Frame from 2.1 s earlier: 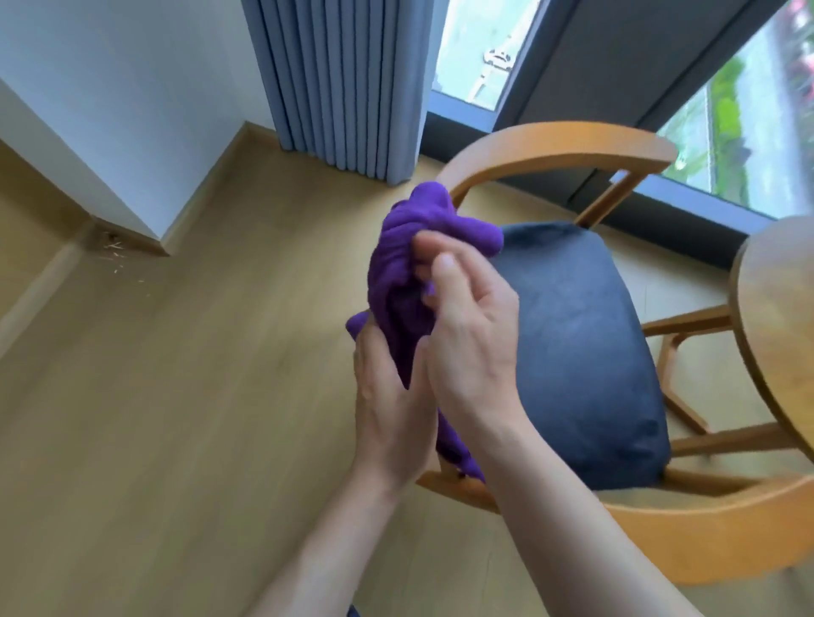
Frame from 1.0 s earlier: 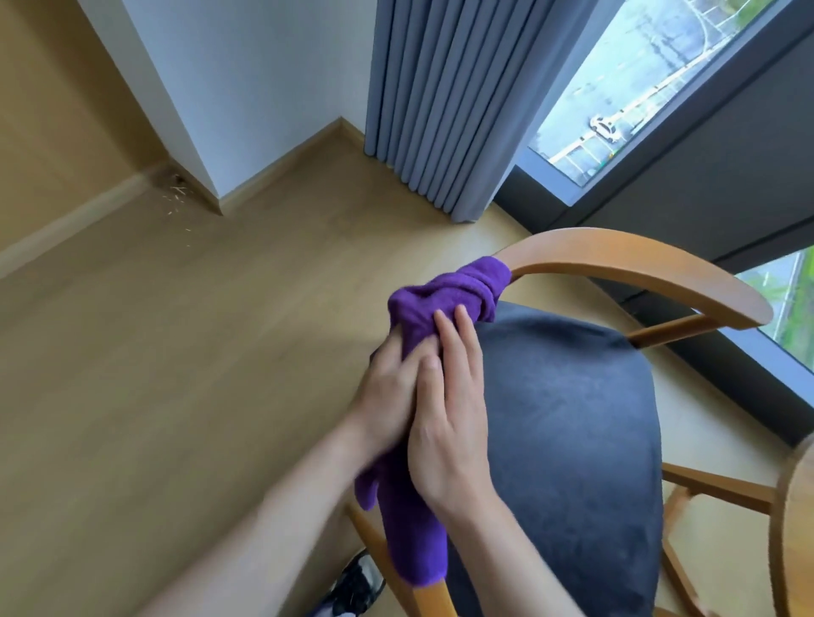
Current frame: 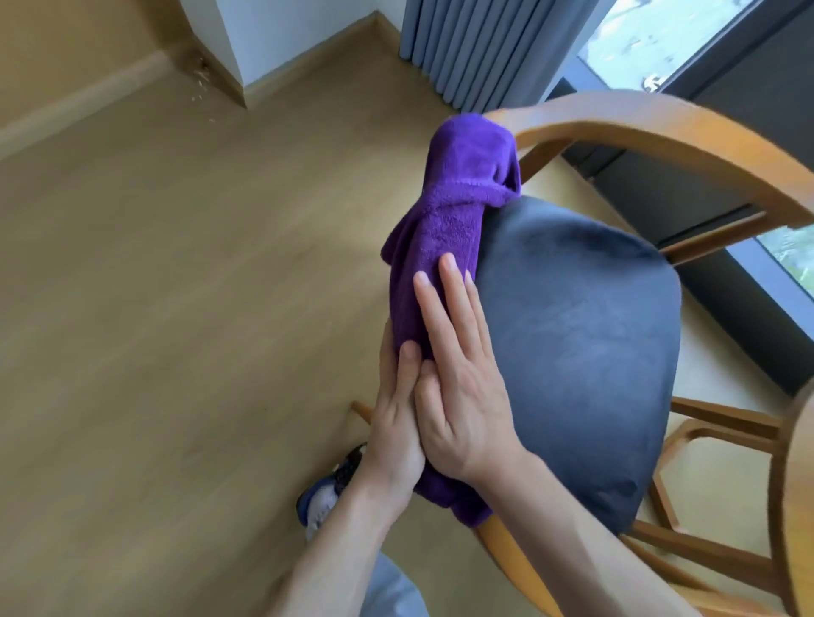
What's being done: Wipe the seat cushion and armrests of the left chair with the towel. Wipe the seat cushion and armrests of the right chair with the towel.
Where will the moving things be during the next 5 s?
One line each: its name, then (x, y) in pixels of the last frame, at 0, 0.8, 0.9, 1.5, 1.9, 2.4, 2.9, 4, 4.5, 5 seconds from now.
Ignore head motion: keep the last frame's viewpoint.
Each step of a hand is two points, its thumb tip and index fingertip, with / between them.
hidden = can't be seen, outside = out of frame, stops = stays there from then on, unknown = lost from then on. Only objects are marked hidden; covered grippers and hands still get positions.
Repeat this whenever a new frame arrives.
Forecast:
purple towel: (439, 286) (440, 292) (448, 253) (496, 157) (601, 129) (718, 171) (572, 105) hidden hidden hidden
left hand: (411, 339)/(410, 309) (435, 251)/(433, 218) (449, 198)/(454, 168) (532, 113)/(541, 116) (627, 99)/(623, 110) (749, 138)/(716, 151) (542, 103)/(527, 120) unknown
right hand: (428, 348)/(425, 277) (454, 283)/(460, 211) (466, 220)/(470, 158) (530, 115)/(539, 91) (620, 109)/(645, 80) (734, 150)/(765, 137) (568, 85)/(556, 86) unknown

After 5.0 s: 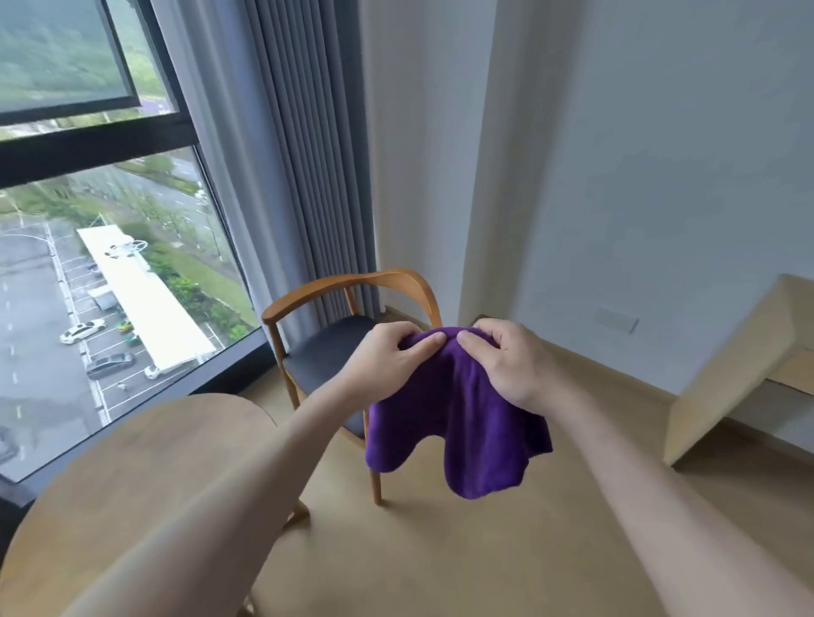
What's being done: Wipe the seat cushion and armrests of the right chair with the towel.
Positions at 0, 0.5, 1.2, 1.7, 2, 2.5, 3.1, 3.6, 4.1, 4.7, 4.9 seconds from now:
purple towel: (455, 407) (468, 341) (361, 316) (345, 341) (346, 349) (352, 350) (346, 359) (315, 368) (310, 370) (322, 349) (348, 339)
left hand: (442, 330)/(431, 356) (442, 350)/(433, 345) (341, 325)/(337, 325) (345, 360)/(342, 358) (324, 369)/(311, 366) (326, 376)/(307, 367) (329, 376)/(310, 373) (328, 381)/(316, 384) (328, 380)/(314, 383) (329, 379)/(310, 374) (328, 378)/(309, 373)
right hand: (462, 331)/(484, 361) (463, 295)/(479, 308) (366, 294)/(379, 299) (363, 341)/(363, 345) (325, 356)/(336, 342) (356, 353)/(354, 330) (355, 355)/(341, 356) (312, 370)/(299, 372) (297, 370)/(288, 370) (321, 337)/(316, 333) (351, 324)/(351, 317)

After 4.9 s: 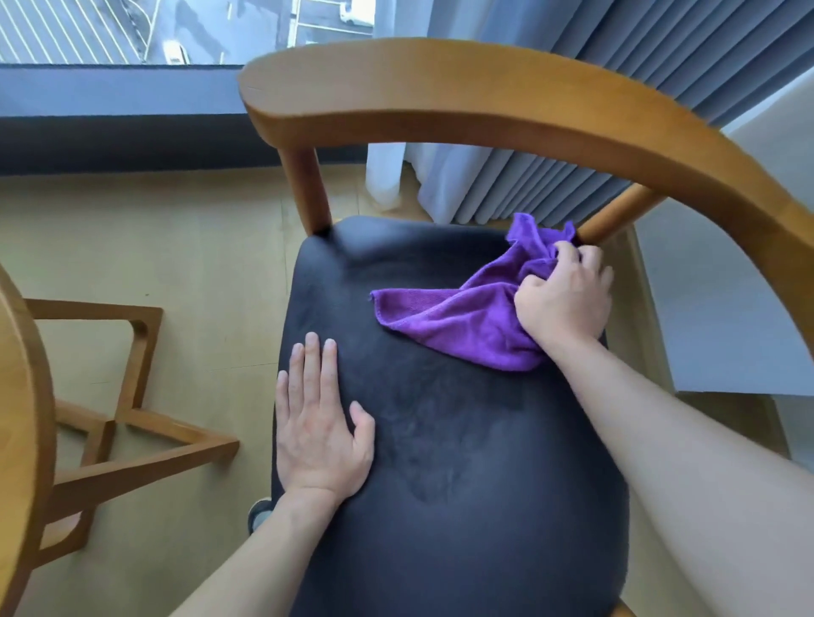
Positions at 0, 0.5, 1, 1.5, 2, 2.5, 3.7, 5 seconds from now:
purple towel: (496, 305) (508, 325) (505, 351) (538, 341) (552, 403) (547, 461) (489, 523) (496, 577)
left hand: (352, 404)/(323, 342) (466, 434)/(433, 314) (467, 450)/(441, 316) (464, 446)/(425, 313) (467, 445)/(460, 326) (452, 502)/(467, 392) (437, 486)/(465, 391) (385, 556)/(454, 462)
right hand: (539, 281)/(556, 254) (546, 327)/(541, 286) (546, 354)/(547, 313) (585, 327)/(602, 286) (593, 393)/(615, 368) (584, 450)/(622, 422) (444, 535)/(506, 504) outside

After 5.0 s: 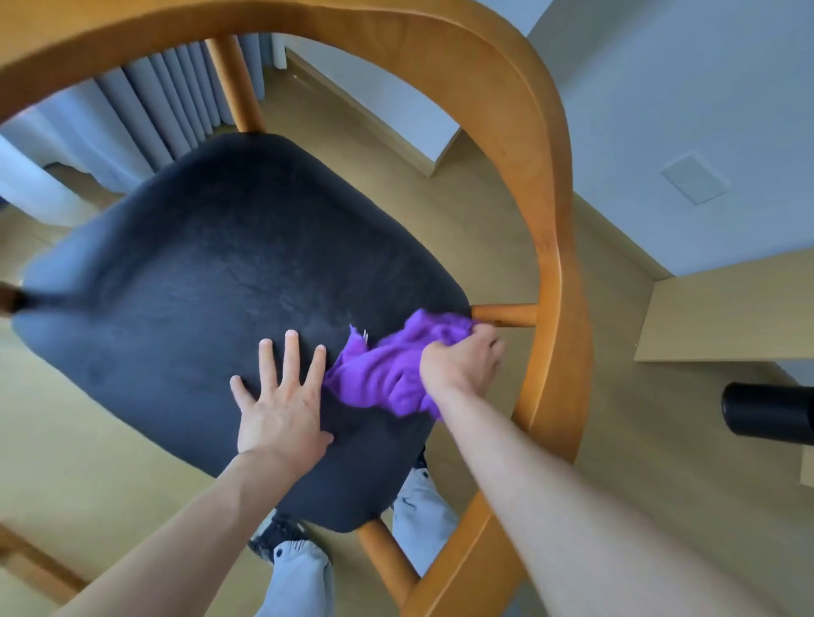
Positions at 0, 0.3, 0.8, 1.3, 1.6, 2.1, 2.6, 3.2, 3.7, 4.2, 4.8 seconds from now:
purple towel: (401, 366) (366, 412) (358, 417) (261, 423) (236, 426) (208, 416) (75, 319) (240, 421) (328, 446) (374, 422) (364, 316)
left hand: (338, 429)/(319, 341) (311, 432)/(309, 355) (288, 506)/(268, 441) (221, 449)/(171, 406) (279, 426)/(218, 398) (180, 432)/(172, 390) (93, 357)/(63, 312) (287, 490)/(263, 440) (352, 496)/(333, 466) (380, 438)/(335, 406) (394, 394)/(286, 403)
right hand: (443, 347)/(467, 335) (350, 445)/(387, 420) (350, 467)/(386, 443) (248, 453)/(239, 465) (304, 437)/(285, 417) (252, 435)/(204, 386) (113, 346)/(81, 281) (223, 463)/(207, 433) (331, 472)/(289, 464) (327, 374)/(301, 389) (408, 335)/(362, 357)

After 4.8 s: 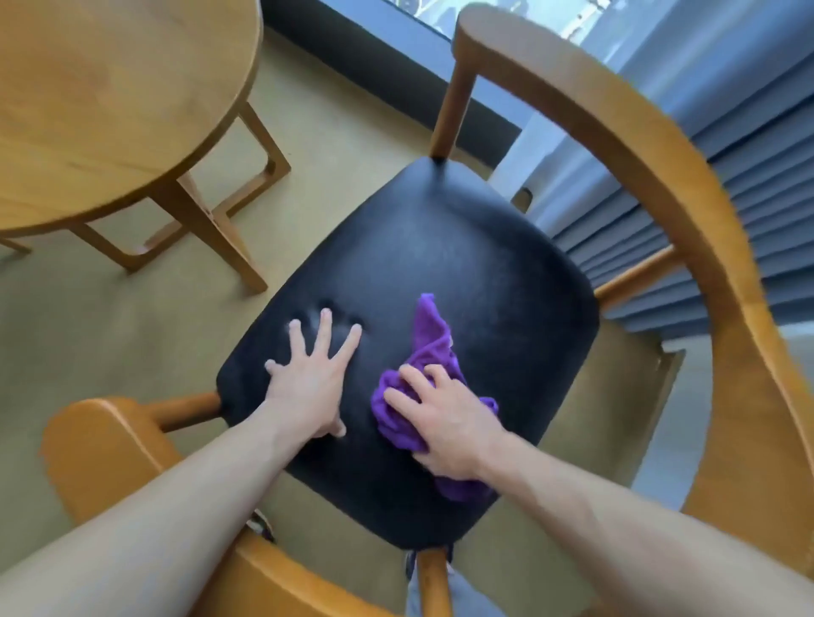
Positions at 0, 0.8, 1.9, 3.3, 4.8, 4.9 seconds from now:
purple towel: (432, 397) (465, 308) (454, 243) (286, 382) outside outside
left hand: (347, 431)/(353, 321) (347, 433)/(357, 320) (348, 428)/(357, 318) (213, 431)/(214, 431) outside/(412, 580) outside/(447, 614)
right hand: (411, 448)/(389, 393) (444, 300)/(462, 269) (459, 218)/(478, 192) (239, 436)/(234, 413) outside outside

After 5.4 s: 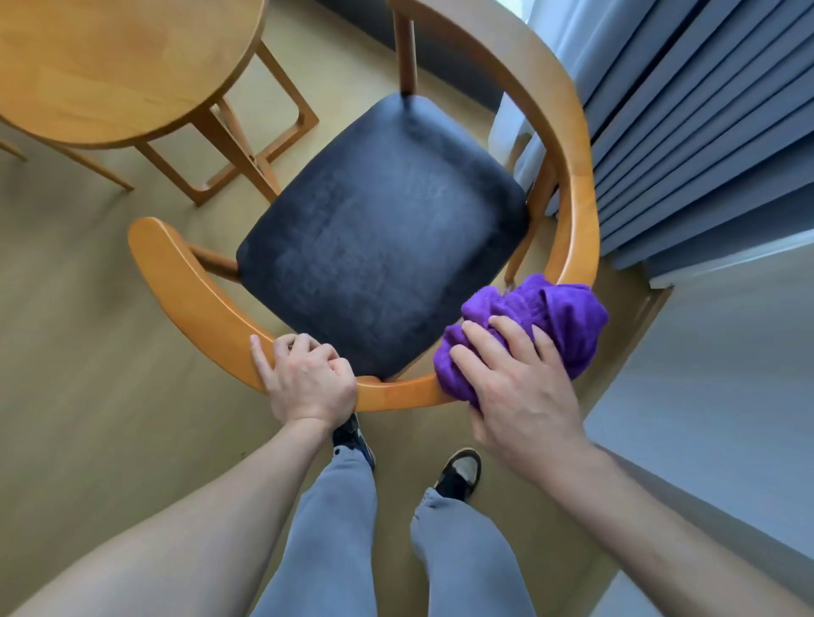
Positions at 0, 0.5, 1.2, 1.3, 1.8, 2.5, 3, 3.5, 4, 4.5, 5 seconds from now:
purple towel: (524, 337) (478, 373) (567, 299) (582, 263) (576, 271) (571, 127) (504, 3) outside (590, 109) (600, 278) (618, 496)
left hand: (334, 356)/(340, 371) (341, 355)/(340, 373) (464, 339)/(459, 365) (463, 339)/(460, 365) (464, 341)/(464, 366) (478, 321)/(471, 330) outside/(476, 9) outside (596, 95)/(587, 87) (616, 258)/(586, 272) (620, 452)/(662, 346)
right hand: (489, 405)/(477, 361) (450, 440)/(420, 393) (522, 340)/(520, 294) (542, 280)/(541, 252) (531, 293)/(542, 250) (528, 184)/(519, 119) (447, 39)/outside (399, 11)/outside (542, 127)/(577, 74) (532, 285)/(583, 230) (686, 382)/(656, 325)

